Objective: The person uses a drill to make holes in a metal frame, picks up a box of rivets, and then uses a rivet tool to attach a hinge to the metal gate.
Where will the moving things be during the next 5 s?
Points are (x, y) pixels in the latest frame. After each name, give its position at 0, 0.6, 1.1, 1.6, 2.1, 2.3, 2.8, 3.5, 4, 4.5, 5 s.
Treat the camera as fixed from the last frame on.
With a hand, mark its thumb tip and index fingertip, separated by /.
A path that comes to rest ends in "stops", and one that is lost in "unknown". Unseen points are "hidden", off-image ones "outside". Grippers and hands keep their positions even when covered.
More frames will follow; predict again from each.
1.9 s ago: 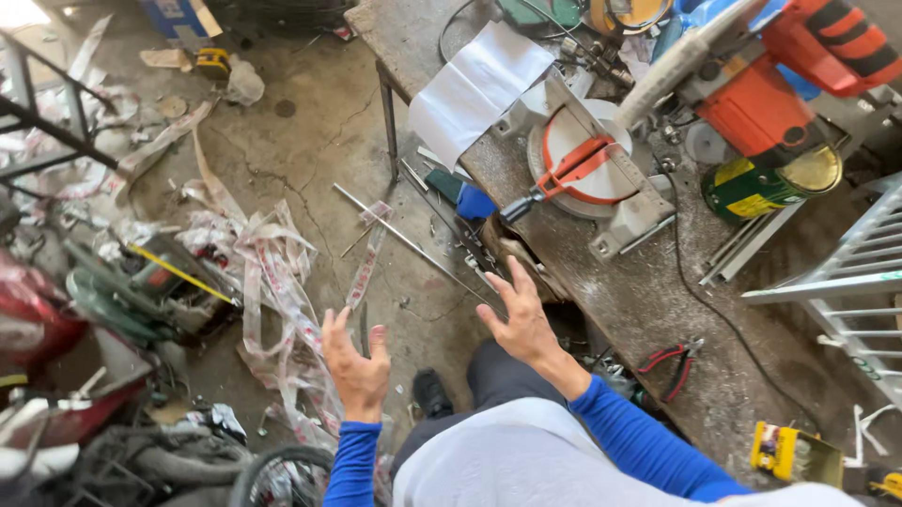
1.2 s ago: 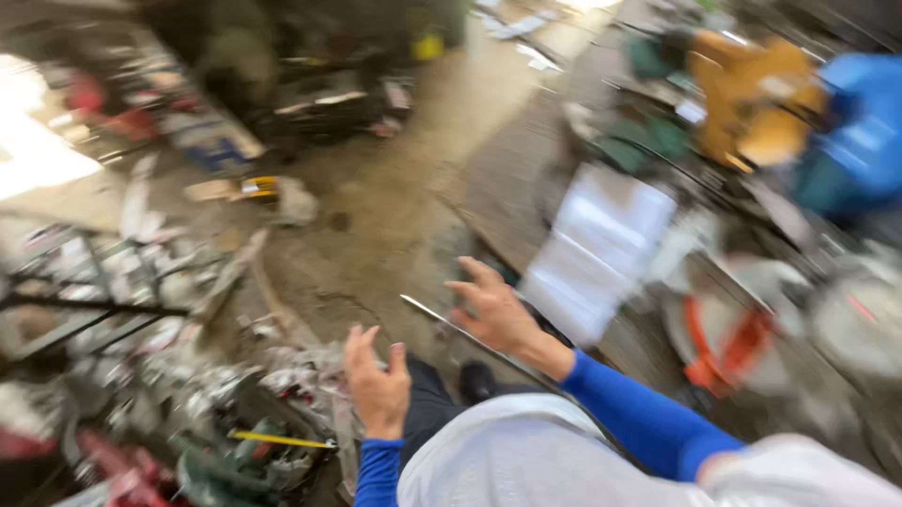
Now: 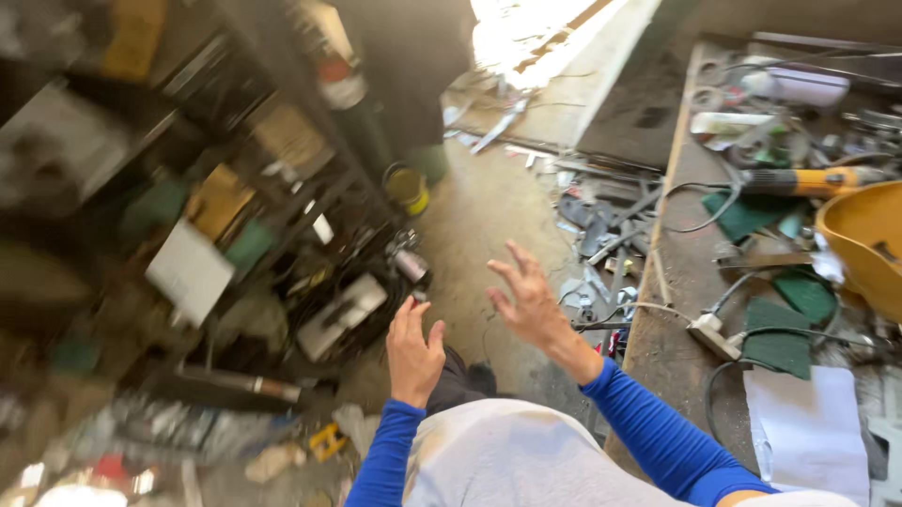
left hand: (440, 324)/(426, 304) (509, 83)/(507, 69) outside outside outside outside outside outside outside outside outside
right hand: (491, 293)/(493, 265) (557, 94)/(569, 79) outside outside outside outside outside outside outside outside outside

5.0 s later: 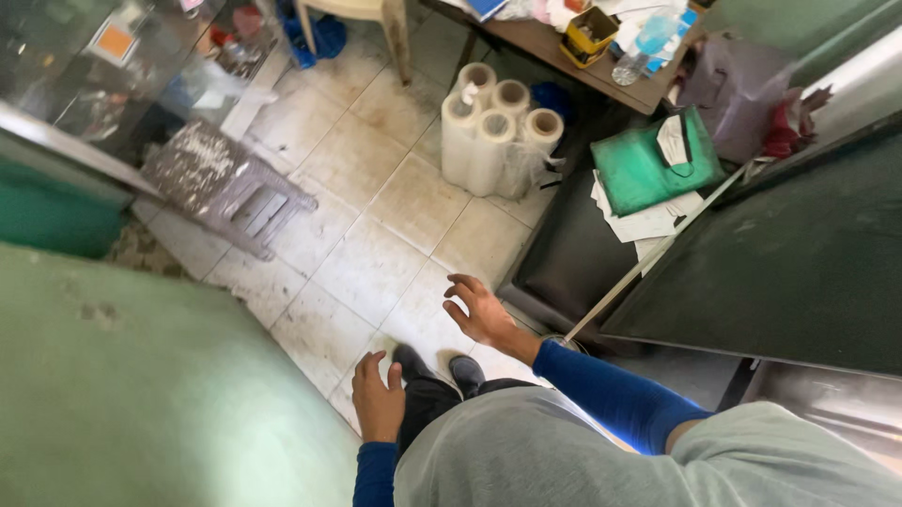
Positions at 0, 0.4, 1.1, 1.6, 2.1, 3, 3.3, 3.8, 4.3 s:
left hand: (397, 362)/(383, 349) (345, 290)/(337, 281) (334, 227)/(327, 221) (335, 125)/(323, 119) (268, 79)/(256, 77) (282, 44)/(276, 52) (271, 33)/(267, 41) outside outside
right hand: (447, 304)/(448, 295) (420, 258)/(421, 251) (390, 186)/(392, 181) (377, 79)/(376, 74) (265, 33)/(265, 31) (177, 47)/(169, 42) (186, 41)/(177, 38) outside outside

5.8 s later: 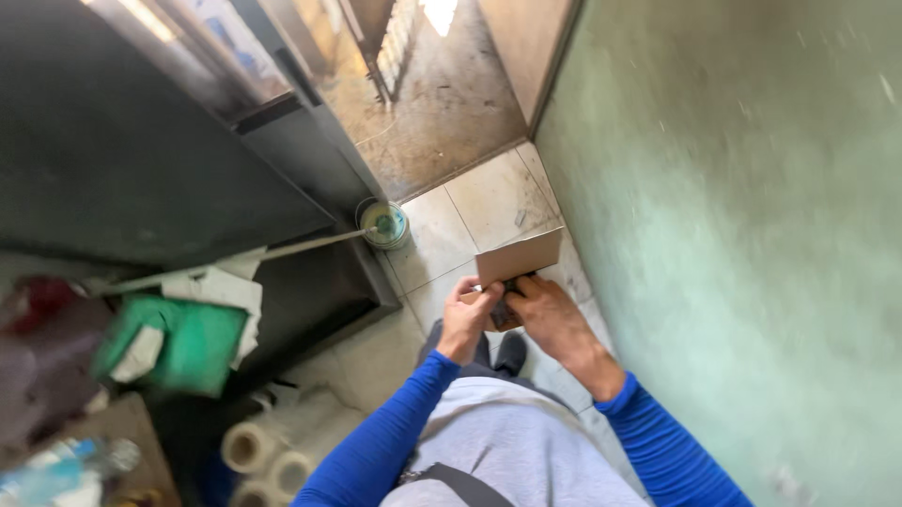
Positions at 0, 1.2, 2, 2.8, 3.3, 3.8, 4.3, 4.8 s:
small cardboard box of rivets: (513, 279) outside outside outside outside outside outside outside
left hand: (493, 290)/(488, 287) outside outside outside outside outside outside outside
right hand: (514, 313)/(509, 304) outside outside outside outside outside outside outside

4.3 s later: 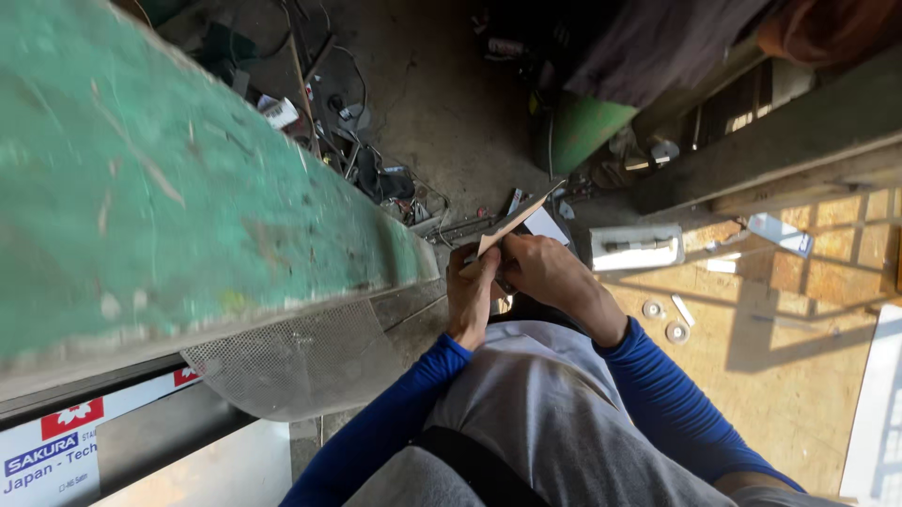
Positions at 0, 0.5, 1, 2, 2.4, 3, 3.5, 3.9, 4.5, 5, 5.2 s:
small cardboard box of rivets: (519, 234) (408, 57) outside outside outside outside outside outside outside stops
left hand: (490, 254)/(481, 243) (398, 34)/(392, 52) outside outside outside outside outside outside outside outside outside
right hand: (505, 264)/(510, 251) (418, 32)/(415, 28) outside outside outside outside outside outside outside outside outside

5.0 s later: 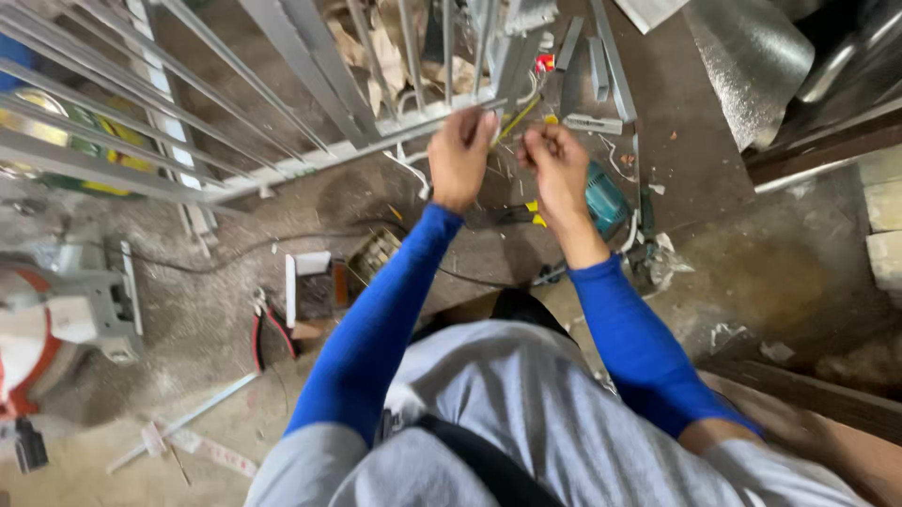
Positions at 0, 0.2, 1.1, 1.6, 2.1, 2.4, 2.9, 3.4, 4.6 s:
few silver blind rivets: (527, 138) (553, 111) (569, 48) (559, 47) (568, 56) (575, 65) (582, 76) (571, 87) (570, 113)
left hand: (490, 117)/(478, 104) (520, 61)/(486, 42) (520, 38)/(501, 14) (531, 29)/(499, 13) (539, 29)/(502, 12) (541, 29)/(499, 13) (533, 45)/(486, 33) (530, 54)/(497, 38) (537, 32)/(526, 42)
right hand: (532, 135)/(531, 131) (559, 107)/(557, 105) (575, 48)/(574, 48) (570, 46)/(569, 48) (572, 55)/(573, 58) (576, 63)/(577, 64) (583, 75)/(583, 75) (572, 86)/(571, 87) (567, 108)/(566, 108)

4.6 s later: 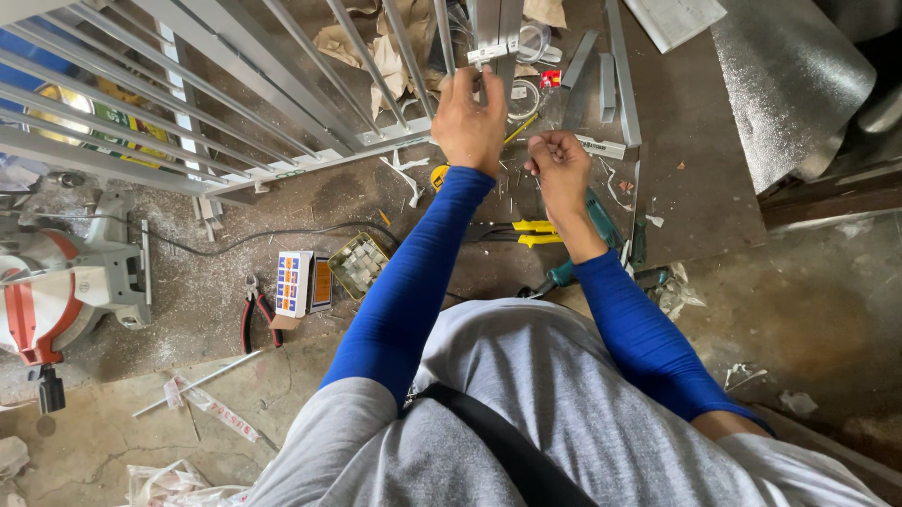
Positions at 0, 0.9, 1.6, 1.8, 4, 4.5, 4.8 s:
few silver blind rivets: (538, 145) (529, 153) (533, 166) (534, 165) hidden hidden hidden
left hand: (487, 69)/(478, 77) (496, 68)/(489, 74) (491, 61)/(499, 74) (479, 66)/(487, 77) unknown
right hand: (535, 140)/(536, 139) (521, 148)/(523, 147) (513, 155)/(514, 155) (515, 158)/(516, 157) unknown

